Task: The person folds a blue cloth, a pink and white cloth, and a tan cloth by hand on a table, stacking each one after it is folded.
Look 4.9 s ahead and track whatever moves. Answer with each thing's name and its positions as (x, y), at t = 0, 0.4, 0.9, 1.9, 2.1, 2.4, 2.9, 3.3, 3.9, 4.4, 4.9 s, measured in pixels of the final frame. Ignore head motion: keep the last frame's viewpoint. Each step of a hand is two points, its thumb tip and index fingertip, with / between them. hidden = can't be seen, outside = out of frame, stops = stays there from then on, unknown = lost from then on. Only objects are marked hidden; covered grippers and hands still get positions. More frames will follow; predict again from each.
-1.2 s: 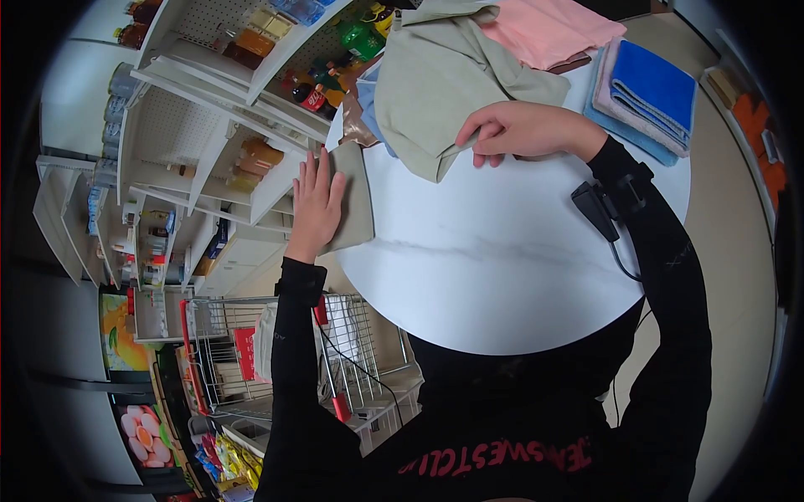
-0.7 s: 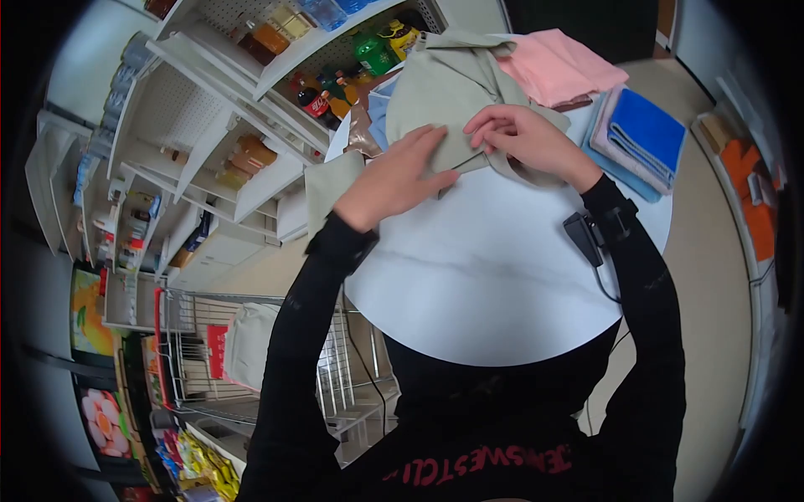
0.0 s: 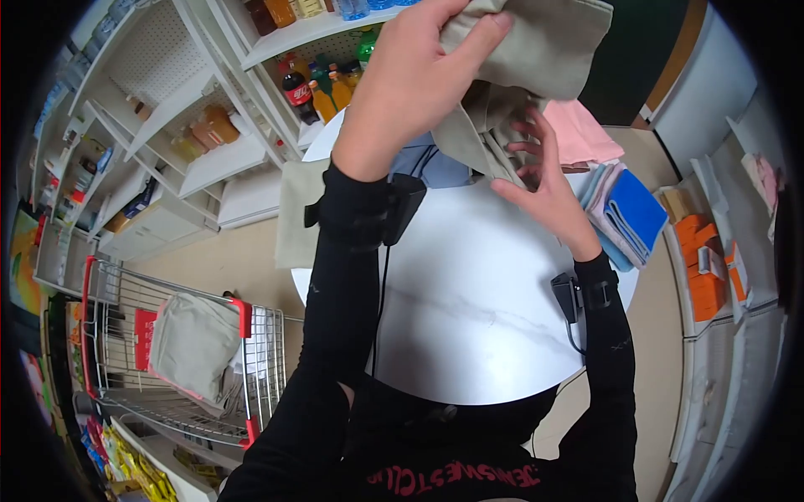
large tan cloth: (509, 82) (467, 111) (430, 99) (403, 47) (422, 76) (476, 185) (391, 12) (424, 48) (362, 185) (438, 335) (464, 341)
left hand: (509, 28)/(487, 14) outside outside (203, 35)/(213, 21) (249, 60)/(280, 64) (264, 110)/(317, 108) (158, 31)/outside (188, 57)/(217, 30) (130, 114)/(113, 82) (180, 451)/(213, 428) outside
right hand: (496, 179)/(532, 105) (529, 108)/(536, 68) (618, 28)/(602, 15) unknown

